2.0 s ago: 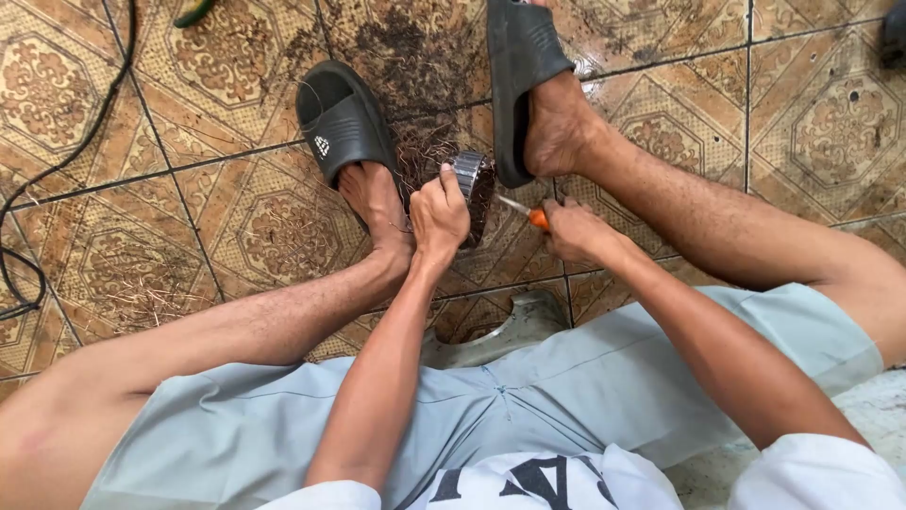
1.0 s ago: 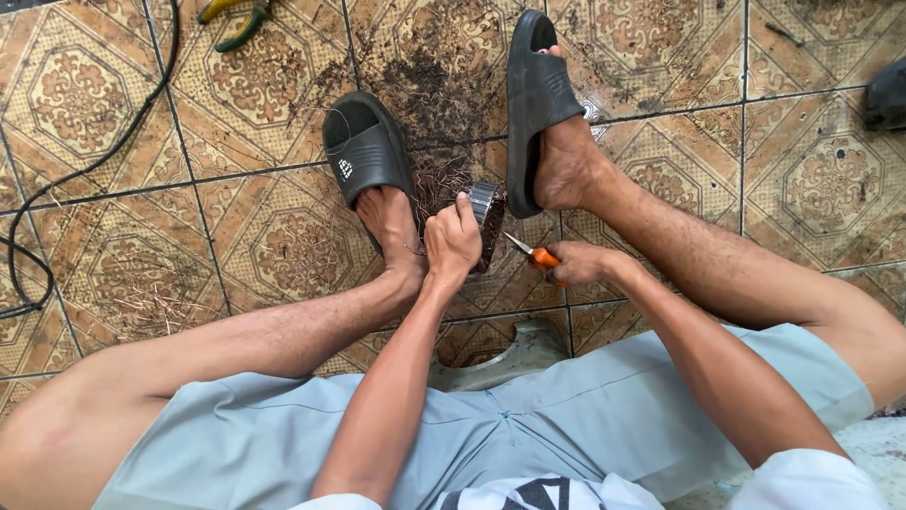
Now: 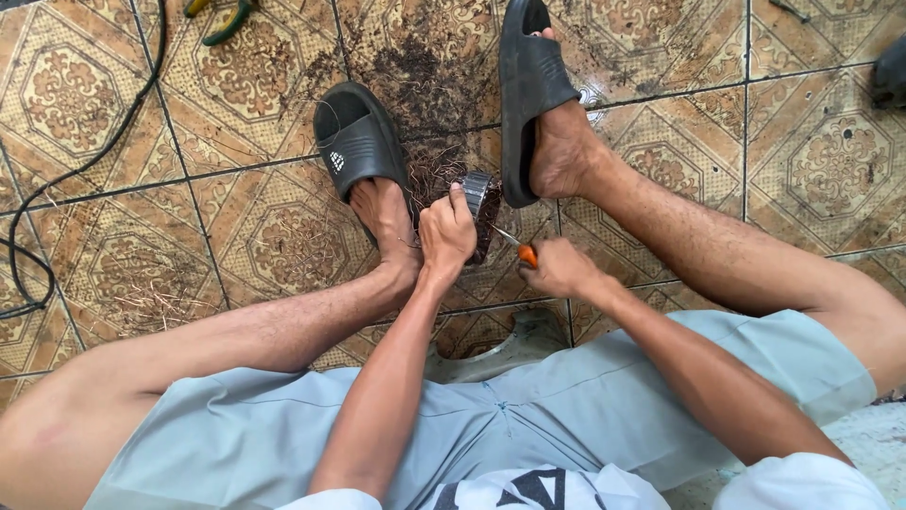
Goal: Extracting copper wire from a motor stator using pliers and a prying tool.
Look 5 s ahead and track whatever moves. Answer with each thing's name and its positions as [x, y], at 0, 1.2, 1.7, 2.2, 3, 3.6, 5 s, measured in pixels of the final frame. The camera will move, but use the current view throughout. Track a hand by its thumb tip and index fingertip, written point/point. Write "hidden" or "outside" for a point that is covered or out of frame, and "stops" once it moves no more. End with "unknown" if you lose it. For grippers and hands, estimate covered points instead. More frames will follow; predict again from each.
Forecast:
orange-handled pliers: [525, 252] [533, 251] [527, 239] [534, 230] [529, 245] [530, 243] [530, 235]
right hand: [523, 277]/[538, 270] [527, 248]/[523, 258] [566, 175]/[565, 180] [536, 253]/[551, 239] [522, 245]/[538, 250] [540, 259]/[538, 257] [525, 238]/[533, 249]

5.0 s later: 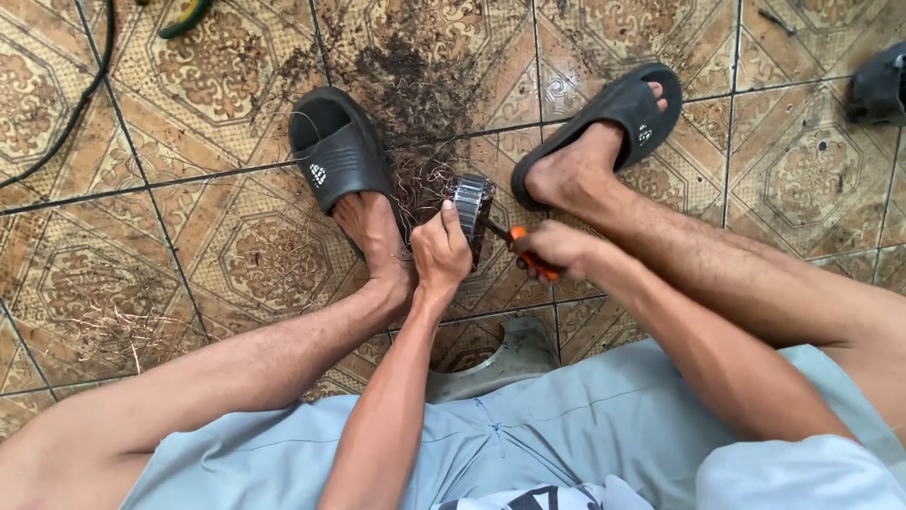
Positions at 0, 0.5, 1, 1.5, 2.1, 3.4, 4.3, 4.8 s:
orange-handled pliers: [520, 241] [516, 266] [517, 263] [513, 275] [520, 270] [525, 252] [517, 263] [515, 307]
left hand: [447, 204]/[458, 240] [441, 202]/[456, 240] [444, 206]/[457, 240] [461, 208]/[451, 237] [461, 214]/[449, 241] [455, 215]/[448, 224] [450, 187]/[446, 199] [458, 195]/[447, 204]
right hand: [515, 244]/[522, 255] [519, 261]/[520, 276] [513, 251]/[531, 264] [516, 296]/[524, 295] [536, 283]/[543, 273] [548, 262]/[548, 251] [529, 266]/[530, 267] [524, 329]/[520, 319]

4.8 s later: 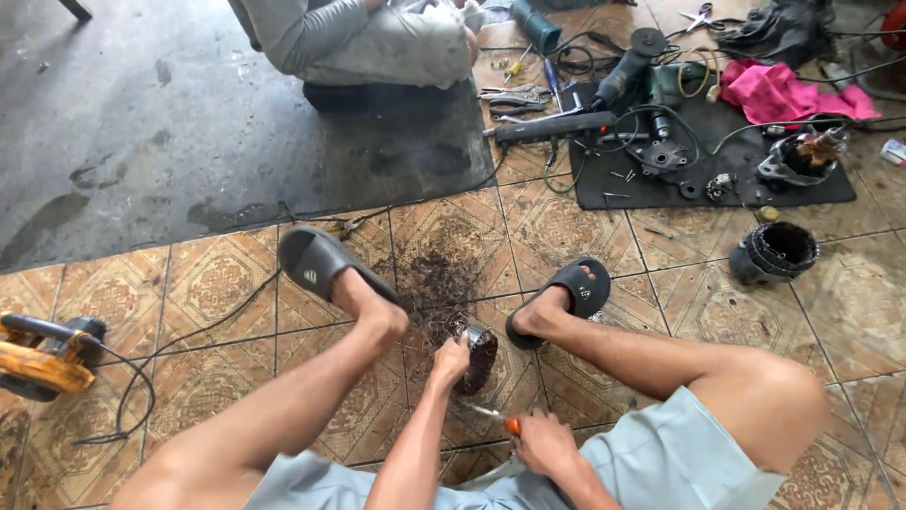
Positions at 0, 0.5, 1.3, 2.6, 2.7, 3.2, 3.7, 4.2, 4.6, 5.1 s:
motor stator with copper windings: [477, 356] [472, 364] [468, 358] [478, 375] [473, 368] [482, 366] [475, 338] [479, 346] [479, 346] [473, 339]
orange-handled pliers: [511, 424] [501, 440] [474, 444] [465, 479] [458, 477] [474, 494] [546, 431] [535, 358] [523, 353] [517, 348]
left hand: [463, 336]/[457, 348] [467, 353]/[464, 366] [459, 334]/[442, 343] [461, 360]/[449, 369] [460, 357]/[448, 367] [470, 339]/[458, 352] [456, 320]/[454, 334] [464, 314]/[462, 324] [461, 309]/[455, 322] [460, 303]/[453, 315]
right hand: [520, 443]/[517, 437] [511, 453]/[522, 455] [487, 462]/[494, 454] [477, 485]/[485, 471] [475, 495]/[480, 479] [487, 505]/[494, 492] [565, 453]/[573, 433] [549, 363]/[548, 348] [538, 356]/[537, 346] [534, 348]/[531, 340]

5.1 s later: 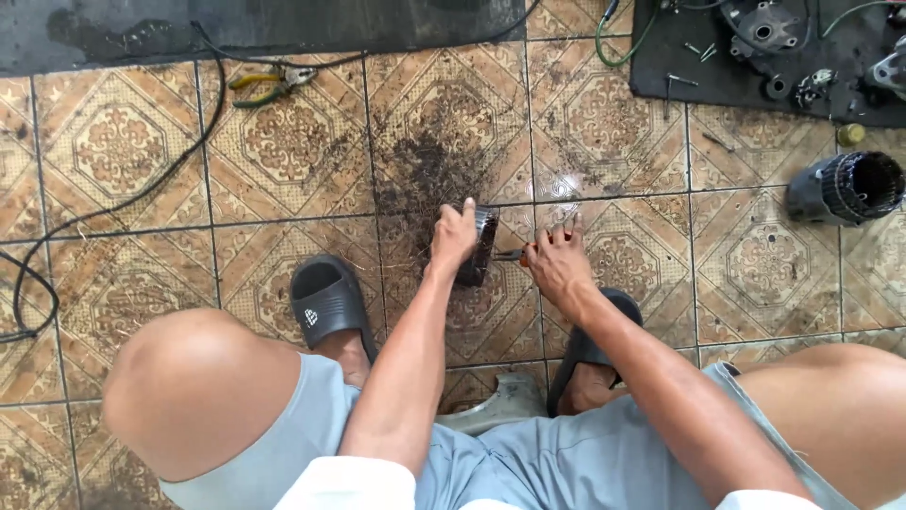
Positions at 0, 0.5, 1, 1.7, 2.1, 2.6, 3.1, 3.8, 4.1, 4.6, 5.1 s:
left hand: [470, 203]/[456, 214] [478, 210]/[467, 224] [477, 213]/[469, 226] [479, 215]/[476, 236] [483, 214]/[477, 233] [478, 210]/[473, 233] stops
right hand: [543, 260]/[539, 251] [536, 258]/[534, 252] [531, 260]/[527, 252] [527, 252]/[530, 251] [526, 252]/[532, 257] [536, 253]/[537, 256] [527, 251]/[529, 249] [530, 251]/[531, 248] [536, 252]/[536, 249] [531, 257]/[535, 242] [529, 258]/[536, 249]

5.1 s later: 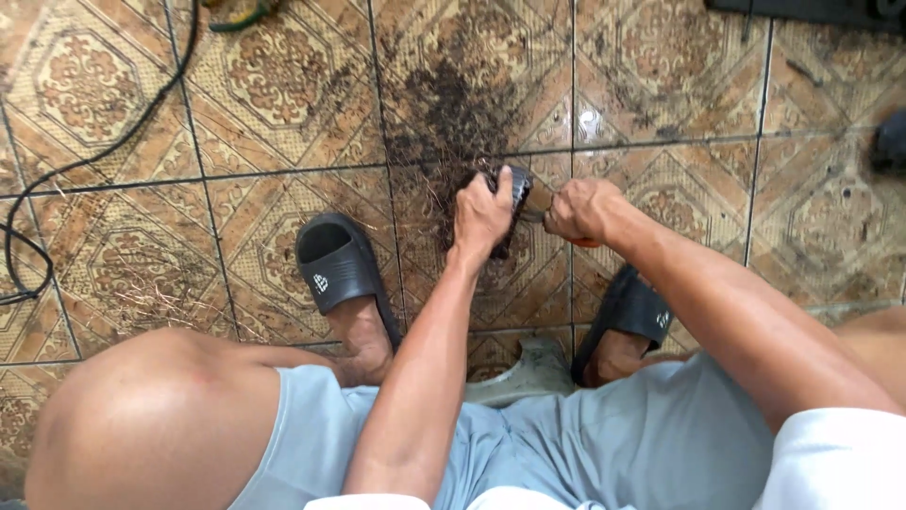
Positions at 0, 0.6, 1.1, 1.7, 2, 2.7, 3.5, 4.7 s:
motor stator with copper windings: [510, 203] [470, 207] [470, 207] [470, 207] [470, 207] [470, 207] [492, 181] [484, 183]
orange-handled pliers: [551, 221] [519, 216] [524, 217] [529, 214] [525, 213] [521, 200] [533, 206] [536, 198]
left hand: [506, 171]/[492, 186] [541, 240]/[564, 255] [529, 222]/[541, 223] [538, 214]/[546, 214] [539, 215]/[538, 211] [515, 146]/[481, 163] [533, 168]/[509, 154] [529, 157]/[502, 145]
right hand: [556, 217]/[563, 207] [519, 197]/[524, 186] [528, 215]/[535, 205] [549, 239]/[536, 193] [547, 202]/[540, 194] [542, 191]/[543, 182] [551, 205]/[552, 199] [567, 192]/[563, 183]

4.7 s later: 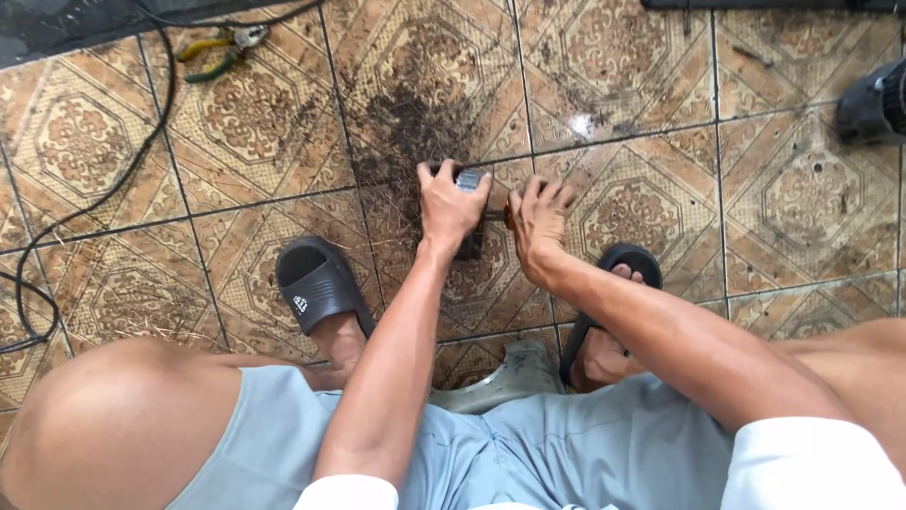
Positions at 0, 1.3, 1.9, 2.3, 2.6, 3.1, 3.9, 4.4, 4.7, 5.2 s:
orange-handled pliers: [507, 217] [507, 214] [502, 220] [478, 257] [515, 215] [523, 218] [508, 220] [507, 216] stops
right hand: [534, 208]/[530, 199] [534, 203]/[535, 194] [520, 217]/[526, 218] [495, 241]/[504, 250] [534, 218]/[534, 202] [527, 227]/[540, 204] [528, 222]/[531, 202] [528, 208]/[527, 204] [538, 214]/[516, 195] [545, 216]/[492, 184]

